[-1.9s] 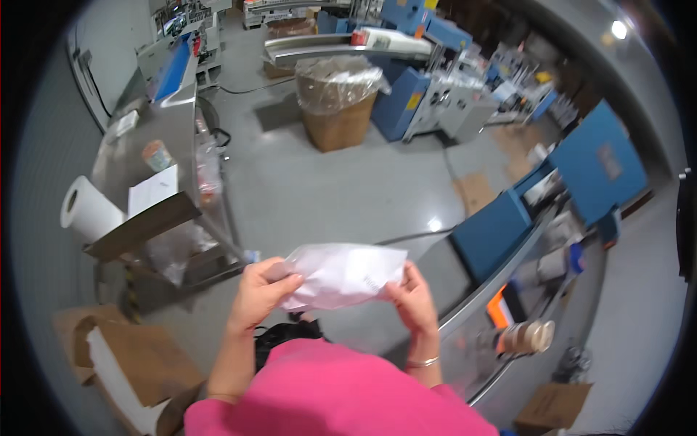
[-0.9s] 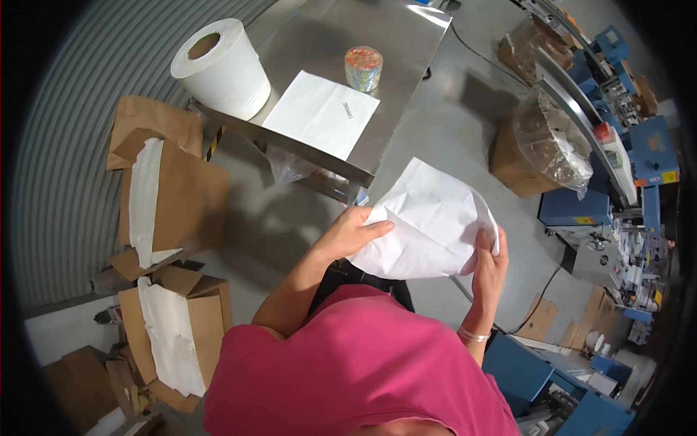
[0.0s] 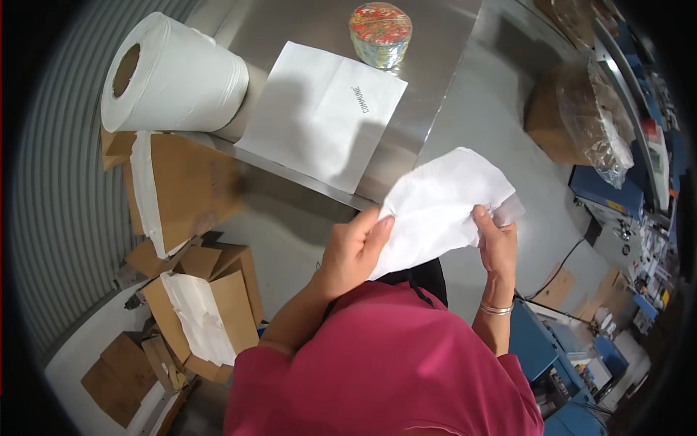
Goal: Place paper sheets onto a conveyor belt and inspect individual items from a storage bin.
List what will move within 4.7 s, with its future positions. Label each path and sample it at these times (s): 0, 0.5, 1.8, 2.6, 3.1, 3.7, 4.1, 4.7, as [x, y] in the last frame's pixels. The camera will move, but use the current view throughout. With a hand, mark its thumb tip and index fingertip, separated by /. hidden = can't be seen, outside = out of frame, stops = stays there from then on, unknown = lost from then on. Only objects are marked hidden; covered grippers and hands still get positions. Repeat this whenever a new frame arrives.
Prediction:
white paper napkin with printed logo: [444, 209] [467, 203] [611, 182] [609, 53] [627, 63] hidden hidden [541, 72]
left hand: [390, 222]/[383, 229] [385, 194]/[377, 214] [543, 137]/[541, 152] [540, 36]/[541, 32] [568, 33]/[555, 26] [596, 40]/[584, 33] [594, 36]/[582, 29] [472, 87]/[463, 59]
right hand: [477, 209]/[477, 199] [512, 200]/[499, 192] [605, 178]/[598, 172] [616, 86]/[610, 74] [620, 67]/[609, 57] [633, 74]/[626, 63] [628, 65]/[620, 53] [536, 56]/[520, 40]

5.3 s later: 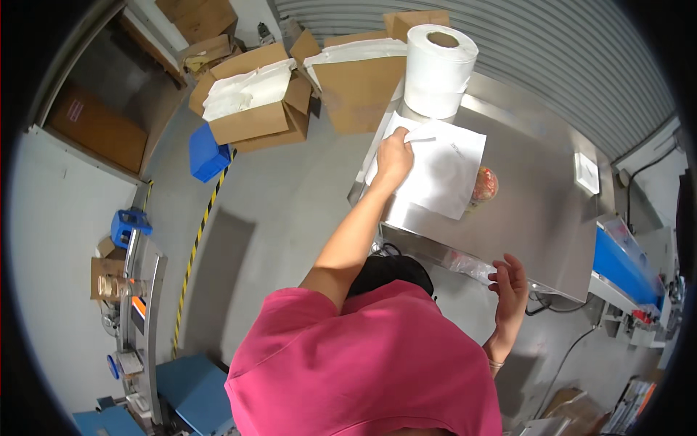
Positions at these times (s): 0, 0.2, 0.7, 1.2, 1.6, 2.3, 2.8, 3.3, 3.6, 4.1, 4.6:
white paper napkin with printed logo: [436, 166] [421, 160] [418, 162] [409, 153] [409, 153] [409, 153] hidden hidden hidden hidden hidden
left hand: [404, 142]/[405, 132] [401, 130]/[396, 118] [416, 193]/[401, 168] [375, 267]/[377, 260] [265, 222]/[263, 210] [222, 149]/[222, 145] [211, 117]/[212, 114] [240, 89]/[243, 88] [255, 82]/[258, 80] [294, 74]/[298, 71] [283, 74]/[285, 72]
right hand: [502, 267]/[504, 255] [500, 261]/[502, 250] [489, 271]/[490, 259] [384, 275]/[379, 266] [260, 218]/[259, 214] [243, 132]/[246, 128] [232, 93]/[234, 94] [272, 79]/[275, 79] [293, 81]/[297, 86] [302, 88]/[302, 88] [297, 80]/[296, 81]

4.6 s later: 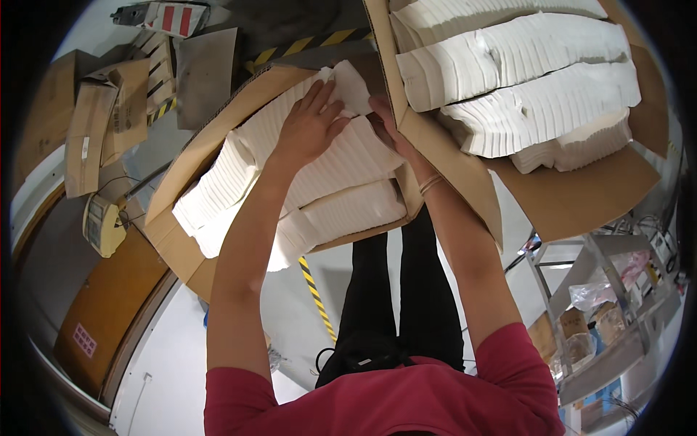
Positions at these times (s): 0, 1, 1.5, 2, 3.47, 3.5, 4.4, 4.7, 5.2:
white paper napkin with printed logo: hidden [346, 86] [354, 83] [357, 82] [458, 269] [455, 279] outside outside outside
left hand: [344, 120]/[340, 104] [342, 120]/[348, 96] [344, 118]/[353, 91] [344, 113]/[341, 101] [331, 122]/[328, 97] [333, 136]/[332, 111] [429, 419]/[431, 414] outside outside
right hand: [376, 97]/[374, 102] [368, 103]/[366, 103] [354, 103]/[355, 97] [366, 91]/[362, 90] [437, 272]/[442, 257] [437, 278]/[441, 263] [442, 420]/[454, 411] outside outside

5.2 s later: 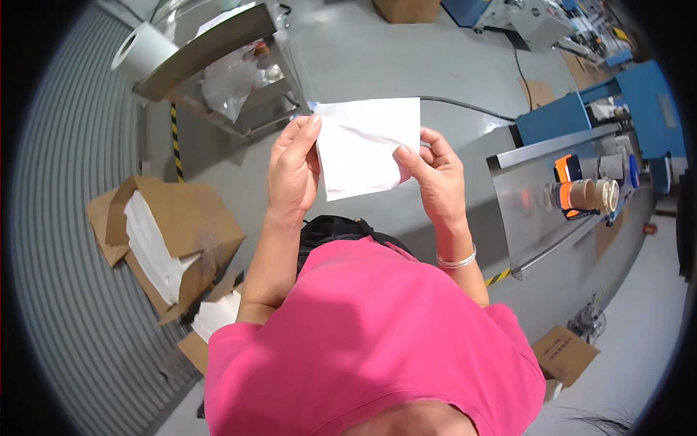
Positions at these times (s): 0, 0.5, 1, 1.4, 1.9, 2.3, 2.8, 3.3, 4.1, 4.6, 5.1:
white paper napkin with printed logo: [368, 146] [419, 50] [396, 7] outside outside outside outside outside outside outside outside
left hand: [308, 122]/[320, 121] [378, 41]/[383, 47] outside outside outside outside outside outside outside outside outside
right hand: [402, 148]/[404, 130] [445, 69]/[446, 64] [427, 32]/[429, 31] [456, 10]/[454, 5] outside outside outside outside outside outside outside

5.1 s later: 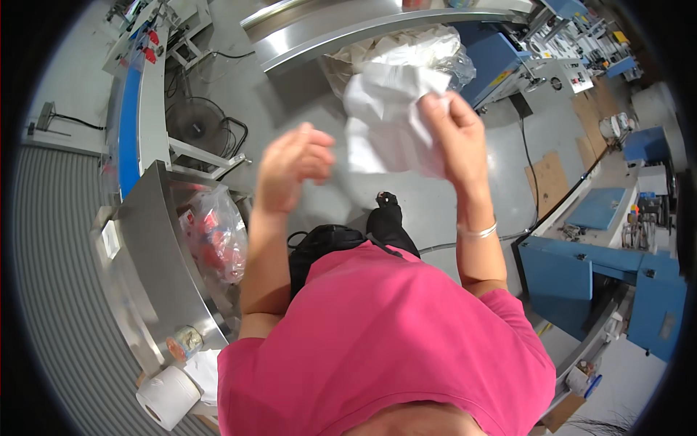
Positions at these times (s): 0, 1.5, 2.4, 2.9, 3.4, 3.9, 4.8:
white paper napkin with printed logo: [394, 120] [365, 162] [352, 155] [368, 154] [365, 160] [376, 163] [341, 138]
left hand: [303, 125]/[323, 132] [301, 160]/[313, 153] [281, 157]/[286, 143] [307, 146]/[309, 136] [321, 148]/[319, 139] [328, 150]/[329, 142] [282, 142]/[299, 125]
right hand: [423, 106]/[416, 101] [450, 143]/[443, 133] [432, 140]/[439, 122] [447, 131]/[452, 119] [425, 149]/[436, 117] [431, 154]/[438, 120] [411, 160]/[413, 121]

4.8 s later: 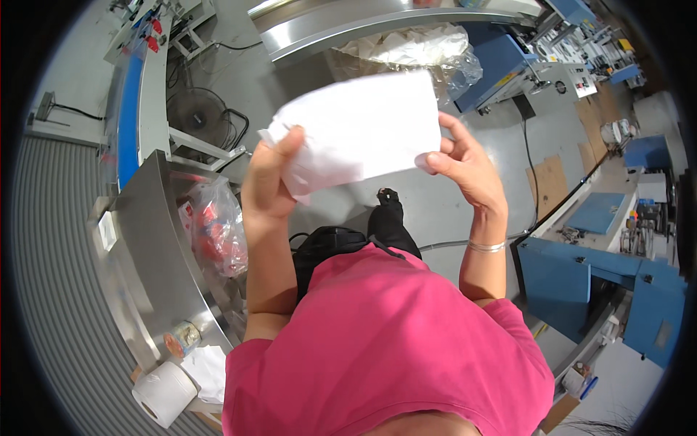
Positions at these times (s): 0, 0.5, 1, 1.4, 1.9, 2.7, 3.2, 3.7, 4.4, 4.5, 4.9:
white paper napkin with printed logo: [357, 131] [342, 135] [361, 114] [382, 124] [389, 137] [365, 150] [370, 142] [419, 178] [390, 177] [386, 175] [382, 174]
left hand: [297, 131]/[313, 115] [250, 122]/[270, 105] [265, 129]/[311, 113] [348, 158]/[330, 124] [335, 179]/[323, 140] [323, 175]/[313, 140] [307, 157]/[234, 116] [385, 169]/[372, 162] [380, 164]/[379, 150] [379, 163]/[378, 150] [384, 161]/[381, 155]
right hand: [428, 157]/[428, 117] [421, 144]/[413, 133] [442, 124]/[438, 119] [471, 119]/[467, 114] [471, 125]/[467, 115] [430, 146]/[435, 122] [426, 154]/[418, 134] [451, 168]/[438, 114] [413, 164]/[406, 126] [409, 163]/[404, 125] [400, 165]/[406, 133]

